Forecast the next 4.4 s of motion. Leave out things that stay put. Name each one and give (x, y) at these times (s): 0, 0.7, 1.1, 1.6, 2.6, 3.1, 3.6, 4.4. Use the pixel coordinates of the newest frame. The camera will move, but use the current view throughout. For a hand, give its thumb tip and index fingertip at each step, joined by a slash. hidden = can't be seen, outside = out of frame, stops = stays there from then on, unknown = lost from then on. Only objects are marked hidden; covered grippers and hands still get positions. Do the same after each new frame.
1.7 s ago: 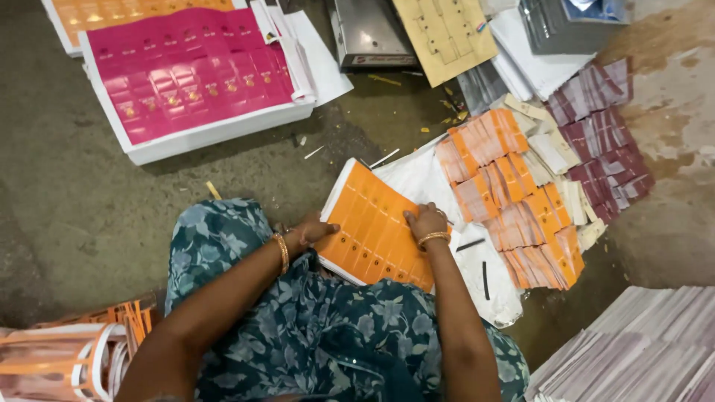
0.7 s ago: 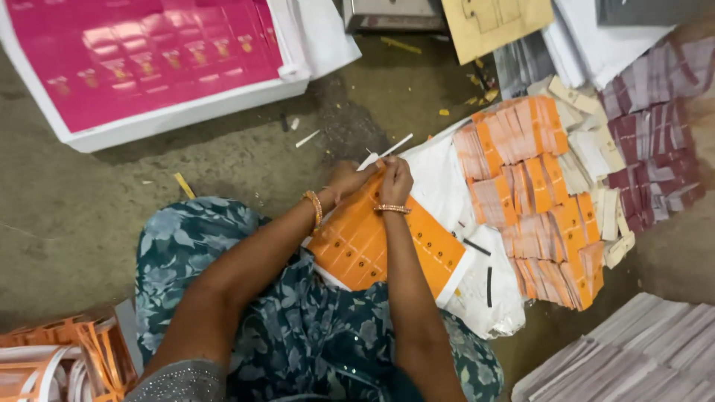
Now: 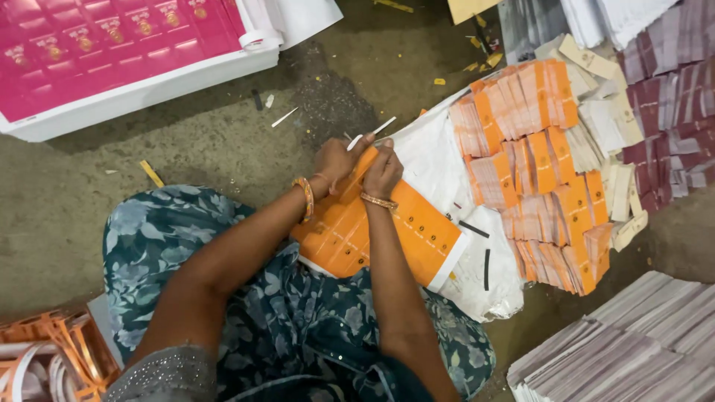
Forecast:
stack of orange die-cut label sheets: (380, 227) (376, 230) (372, 230) (373, 227) (380, 233) (383, 223) (392, 216) (396, 216)
bundle of orange labels: hidden (348, 181) (349, 182) (355, 179) (361, 186) (368, 171) (346, 217) (377, 169)
left hand: (372, 137)/(352, 162) (365, 144)/(364, 154) (365, 145)/(362, 160) (372, 162)/(361, 170) (378, 168)/(374, 170) (367, 144)/(366, 155) (358, 146)/(355, 156) (356, 144)/(355, 151)
right hand: (388, 142)/(373, 150) (382, 142)/(369, 151) (380, 142)/(367, 157) (360, 184)/(362, 161) (372, 176)/(375, 158) (399, 164)/(382, 171) (345, 205)/(347, 197) (387, 168)/(373, 170)

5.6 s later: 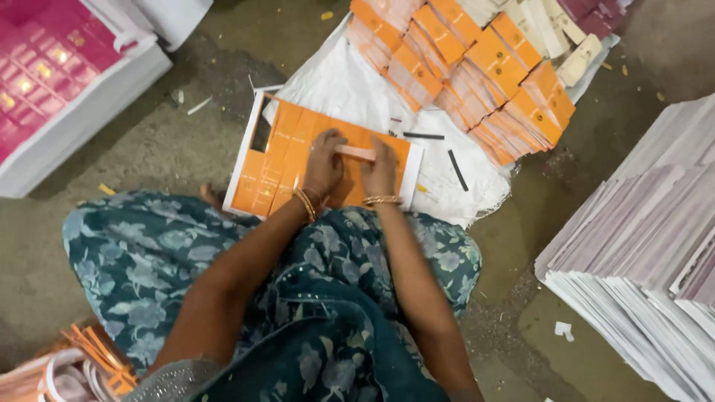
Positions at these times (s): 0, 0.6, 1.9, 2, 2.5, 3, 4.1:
stack of orange die-cut label sheets: (324, 162) (324, 162) (349, 157) stops
bundle of orange labels: (354, 152) (354, 125) (394, 26) stops
left hand: (340, 151)/(345, 141) (343, 122)/(340, 120) (306, 104)/(295, 105) (312, 131)/(296, 127) (324, 125)/(300, 122) (325, 103)/(304, 120) (310, 92)/(305, 123)
right hand: (362, 161)/(370, 140) (367, 134)/(365, 120) (368, 130)/(371, 122) (361, 133)/(365, 125) (352, 138)/(354, 129) (350, 138)/(351, 129) (355, 100)/(354, 95)

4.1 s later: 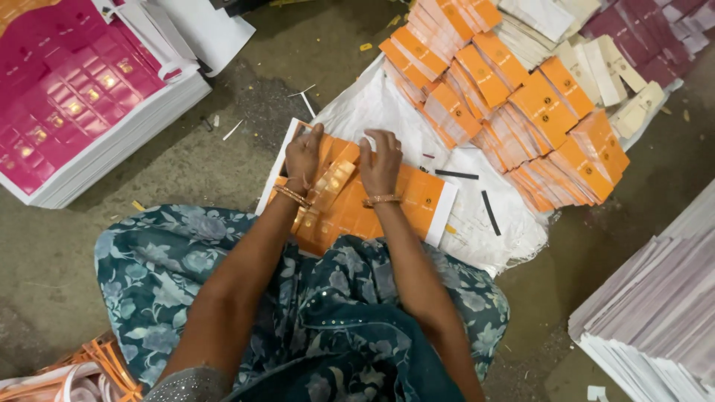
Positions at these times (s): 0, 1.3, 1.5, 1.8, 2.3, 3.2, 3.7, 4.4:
stack of orange die-cut label sheets: (355, 195) (362, 189) (366, 188) (373, 189) (361, 182) stops
bundle of orange labels: hidden (322, 146) (315, 152) (293, 207) (428, 170) (371, 206) (367, 209) (349, 220)
left hand: (321, 125)/(315, 155) (313, 115)/(321, 125) (299, 132)/(318, 138) (300, 135)/(324, 138) (322, 177)/(318, 158) (322, 224)/(317, 220) (328, 195)/(321, 196) (335, 196)/(354, 206)
right hand: (365, 138)/(365, 132) (324, 147)/(335, 141) (315, 153)/(327, 154) (304, 207)/(296, 198) (444, 168)/(441, 175) (375, 193)/(385, 200) (375, 195)/(378, 201) (357, 200)/(357, 205)

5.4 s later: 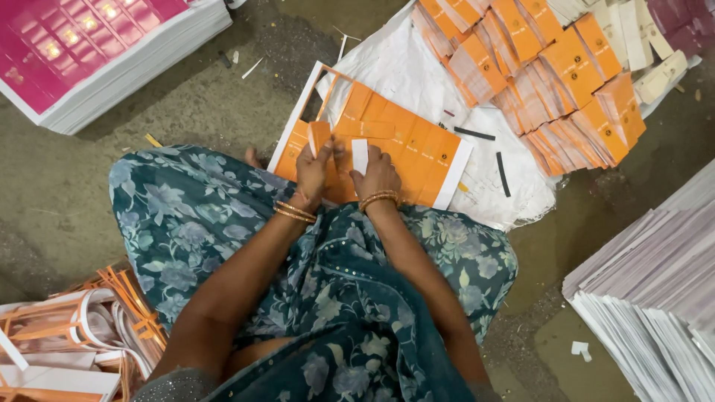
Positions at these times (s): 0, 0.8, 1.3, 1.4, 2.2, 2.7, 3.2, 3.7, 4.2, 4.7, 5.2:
bundle of orange labels: (322, 148) (330, 158) (325, 148) (322, 147) (350, 161) (365, 154) (366, 141) (405, 43) outside outside outside
left hand: (331, 143)/(336, 140) (341, 151)/(347, 149) (339, 147)/(343, 145) (338, 143)/(342, 144) (362, 142)/(356, 126) (369, 154)/(366, 133) (363, 141)/(359, 117) (388, 51)/(384, 60) outside/(436, 4) (409, 38)/(404, 37) (404, 47)/(402, 47)
right hand: (352, 173)/(372, 149) (355, 164)/(356, 140) (373, 136)/(373, 121) (378, 132)/(381, 121) (370, 156)/(376, 148) (381, 154)/(381, 134) (393, 150)/(388, 132) (418, 125)/(431, 110) (404, 126)/(422, 107) (401, 128)/(416, 110) (400, 125)/(408, 112)

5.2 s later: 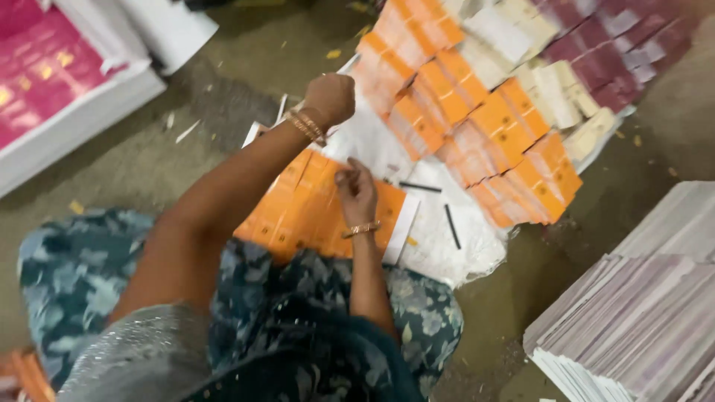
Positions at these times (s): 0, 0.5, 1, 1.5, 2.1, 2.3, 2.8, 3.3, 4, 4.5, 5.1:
bundle of orange labels: hidden hidden hidden (309, 190) (304, 184) (307, 188) (289, 199) (298, 187) (307, 181) (287, 191) (278, 195)
left hand: (344, 97)/(342, 97) (315, 169)/(291, 161) (310, 135)/(303, 150) (307, 140)/(299, 165) (304, 144)/(312, 147) (296, 144)/(301, 164) (261, 154)/(293, 159) (282, 195)/(287, 170) (308, 218)/(273, 178) (304, 212)/(279, 178) (305, 215)/(280, 178)
right hand: (340, 175)/(350, 161) (329, 185)/(336, 173) (326, 187)/(336, 161) (325, 179)/(337, 155) (327, 172)/(339, 157) (315, 174)/(329, 158) (294, 201)/(292, 193) (300, 192)/(303, 184) (308, 175)/(313, 188) (290, 185)/(293, 187) (278, 195)/(283, 189)

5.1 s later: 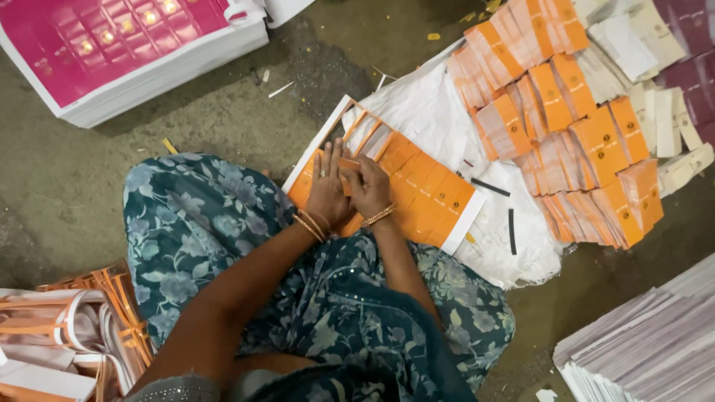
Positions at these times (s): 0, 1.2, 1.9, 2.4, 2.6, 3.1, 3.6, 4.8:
bundle of orange labels: (344, 164) (441, 184) (453, 197) (373, 200) (366, 205) (370, 208) stops
left hand: (360, 189)/(345, 148) (396, 160)/(420, 172) (427, 204)/(424, 188) (349, 202)/(355, 179) (340, 194)/(332, 151) (360, 160)/(355, 157) (357, 160)/(354, 154) (359, 175)/(358, 170)
right hand: (345, 164)/(349, 160) (432, 189)/(423, 179) (476, 209)/(489, 189) (382, 208)/(384, 200) (375, 207)/(376, 204) (380, 210)/(380, 205) stops

